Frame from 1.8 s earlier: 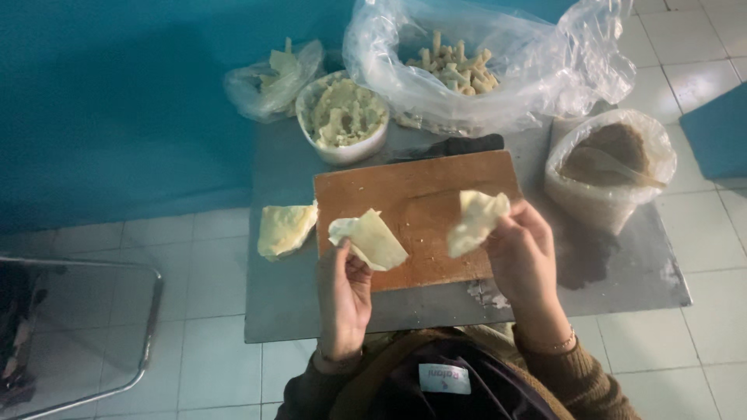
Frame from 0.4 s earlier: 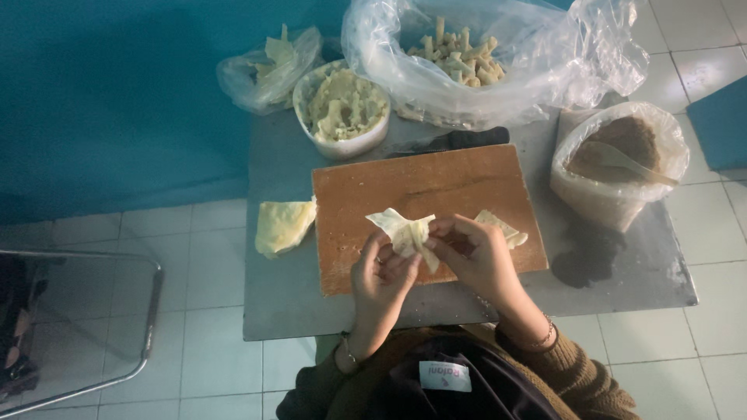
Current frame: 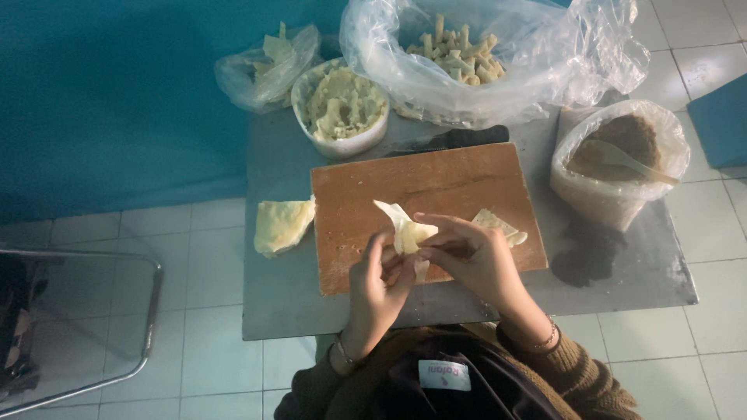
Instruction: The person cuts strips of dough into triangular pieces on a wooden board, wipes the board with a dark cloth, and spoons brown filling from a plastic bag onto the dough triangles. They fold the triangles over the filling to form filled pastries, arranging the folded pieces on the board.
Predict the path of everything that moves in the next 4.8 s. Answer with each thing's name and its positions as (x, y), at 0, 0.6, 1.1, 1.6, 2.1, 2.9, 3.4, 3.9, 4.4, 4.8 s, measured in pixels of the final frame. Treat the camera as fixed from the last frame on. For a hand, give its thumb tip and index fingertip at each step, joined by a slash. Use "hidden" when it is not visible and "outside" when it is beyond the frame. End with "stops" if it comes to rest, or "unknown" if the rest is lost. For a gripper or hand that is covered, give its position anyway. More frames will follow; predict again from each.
speckled triangular dough sheet: hidden (401, 242) (368, 188) (428, 232) (407, 247) (412, 230) stops
thin triangular dough sheet: (406, 232) (421, 245) (506, 230) (525, 235) (524, 236) (452, 225) (419, 236) (413, 240) (402, 248) (400, 251)
left hand: (416, 256)/(400, 226) (399, 259)/(393, 224) (384, 233)/(402, 208) (389, 263)/(422, 251) (354, 255)/(374, 239) (420, 275)/(437, 259) (410, 250)/(423, 250) (409, 254)/(412, 266) (404, 259)/(407, 254) (384, 249)/(392, 254)
right hand: (425, 255)/(420, 217) (434, 254)/(424, 226) (536, 231)/(539, 209) (556, 235)/(564, 212) (555, 235)/(562, 212) (482, 244)/(490, 229) (444, 265)/(441, 241) (434, 266)/(426, 250) (423, 268)/(422, 249) (427, 276)/(423, 255)

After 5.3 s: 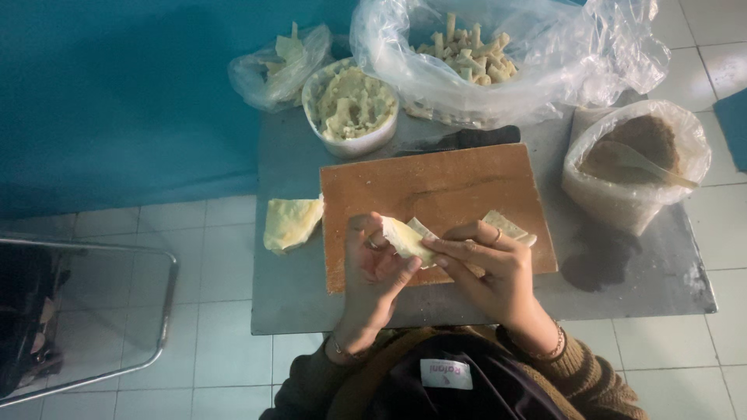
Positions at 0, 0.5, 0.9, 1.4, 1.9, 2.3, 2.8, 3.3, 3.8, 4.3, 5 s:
left hand: (417, 260)/(383, 216) (417, 271)/(392, 246) (422, 274)/(412, 261) (422, 282)/(409, 261) (429, 273)/(406, 235) (421, 269)/(401, 235) (413, 272)/(388, 242) (418, 279)/(407, 262) (413, 264)/(389, 239) (400, 265)/(377, 235) (400, 263)/(372, 246)
right hand: (437, 262)/(430, 240) (434, 268)/(438, 251) (436, 264)/(436, 253) (437, 263)/(439, 256) (436, 264)/(435, 250) (433, 264)/(434, 253) (430, 263)/(431, 251) (432, 261)/(432, 251) (425, 264)/(424, 251) (433, 254)/(433, 239) (432, 241)/(429, 236)

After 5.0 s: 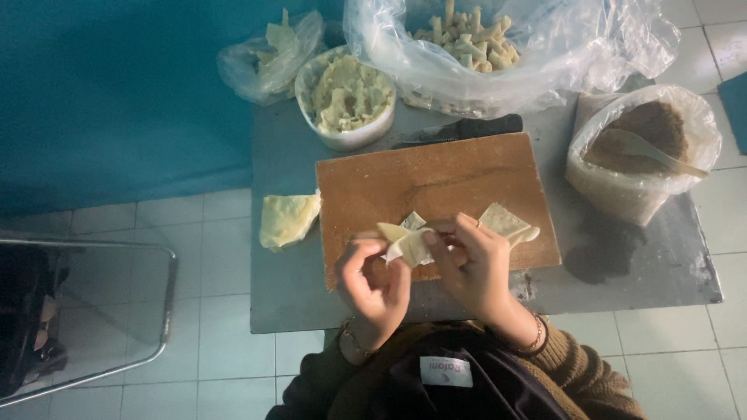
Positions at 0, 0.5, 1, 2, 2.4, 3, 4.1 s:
thin triangular dough sheet: (406, 243) (417, 253) (412, 243) (418, 254) (421, 264) (412, 242) (420, 256)
left hand: (400, 257)/(371, 241) (412, 248)/(393, 228) (400, 244)/(381, 230) (409, 256)/(385, 245) (418, 252)/(399, 233) (405, 252)/(383, 238) (420, 263)/(391, 248)
right hand: (432, 235)/(429, 229) (435, 236)/(430, 231) (442, 232)/(433, 222) (435, 237)/(443, 242) (430, 246)/(441, 240) (442, 245)/(444, 237) (446, 247)/(444, 239)

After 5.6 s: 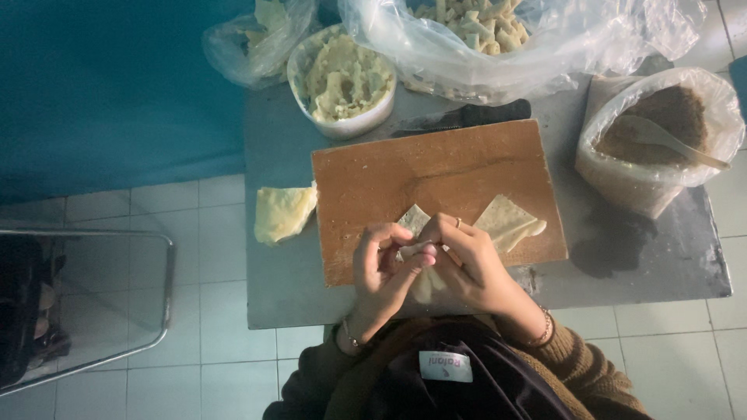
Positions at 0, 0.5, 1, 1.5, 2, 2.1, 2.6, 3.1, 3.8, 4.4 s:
thin triangular dough sheet: (424, 268) (427, 262) (420, 251) (427, 269) (420, 253) (413, 249) (417, 253) (399, 248) (335, 263) (321, 269)
thin triangular dough sheet: hidden hidden hidden hidden hidden hidden (435, 250) (451, 244) (440, 213) (357, 247)
left hand: (430, 258)/(408, 234) (410, 262)/(382, 248) (408, 247)/(396, 226) (417, 267)/(406, 260) (419, 259)/(396, 234) (426, 258)/(399, 233) (405, 251)/(386, 244) (374, 249)/(354, 246) (321, 237)/(318, 233) (303, 246)/(296, 239)
right hand: (426, 255)/(426, 250) (460, 246)/(452, 248) (442, 239)/(430, 232) (432, 251)/(443, 251) (435, 242)/(448, 239) (432, 245)/(443, 238) (453, 234)/(463, 230) (475, 233)/(491, 233) (469, 235)/(445, 221) (378, 239)/(368, 228)

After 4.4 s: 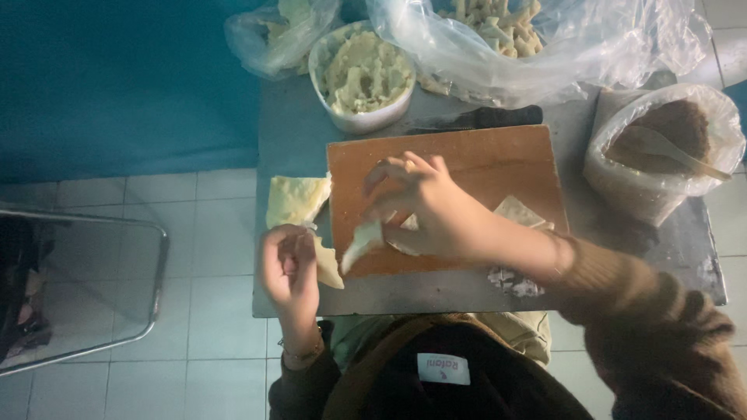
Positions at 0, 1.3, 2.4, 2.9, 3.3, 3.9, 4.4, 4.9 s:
thin triangular dough sheet: (326, 262) (361, 257) (439, 183) (428, 173) (419, 173) (419, 173) (420, 172) (425, 172)
thin triangular dough sheet: (363, 243) (369, 211) hidden (372, 201) stops
small stack of dough sheets: (296, 199) (296, 199) (296, 199) (296, 199) (296, 199) (296, 199) (302, 197) (280, 176)
left hand: (309, 238)/(302, 231) (365, 250)/(355, 215) (429, 175)/(442, 143) (403, 174)/(410, 144) (393, 172)/(395, 149) (285, 201)/(280, 180) (301, 215)/(293, 187) (263, 188)/(258, 190)
right hand: (386, 235)/(377, 223) (382, 240)/(355, 201) (454, 199)/(444, 175) (449, 179)/(445, 155) (450, 176)/(440, 168) (451, 194)/(438, 187) (459, 201)/(442, 184) (460, 188)/(445, 167)

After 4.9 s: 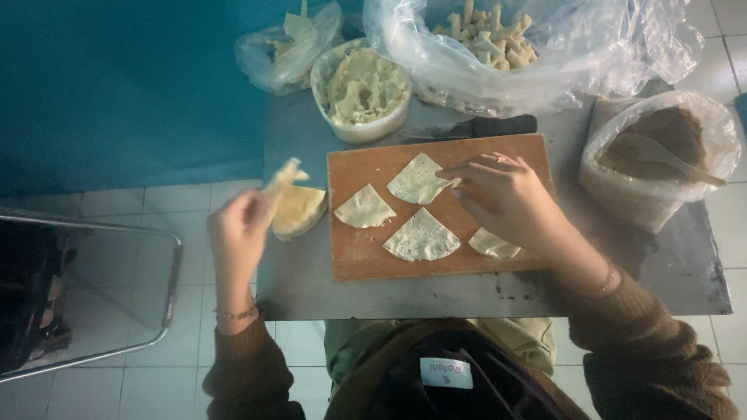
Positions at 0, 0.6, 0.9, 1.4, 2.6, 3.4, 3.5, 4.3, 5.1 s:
small stack of dough sheets: (281, 184) (429, 215) (423, 232) (420, 251) (359, 239) (292, 207) stops
thin triangular dough sheet: hidden hidden hidden hidden (551, 100) (494, 169) (494, 168) (491, 167) (482, 163)
left hand: (268, 196)/(264, 199) (406, 262)/(388, 225) (410, 265)/(410, 250) (419, 267)/(410, 268) (348, 246)/(339, 214) (284, 213)/(266, 201) (284, 213)/(266, 201) (291, 210)/(271, 198) (423, 243)/(421, 235)
right hand: (458, 196)/(443, 176) (462, 219)/(435, 208) (448, 243)/(444, 206) (448, 267)/(444, 253) (552, 136)/(549, 130) (530, 195)/(523, 181) (529, 195)/(525, 181) (523, 173)/(519, 169) (493, 184)/(492, 174)

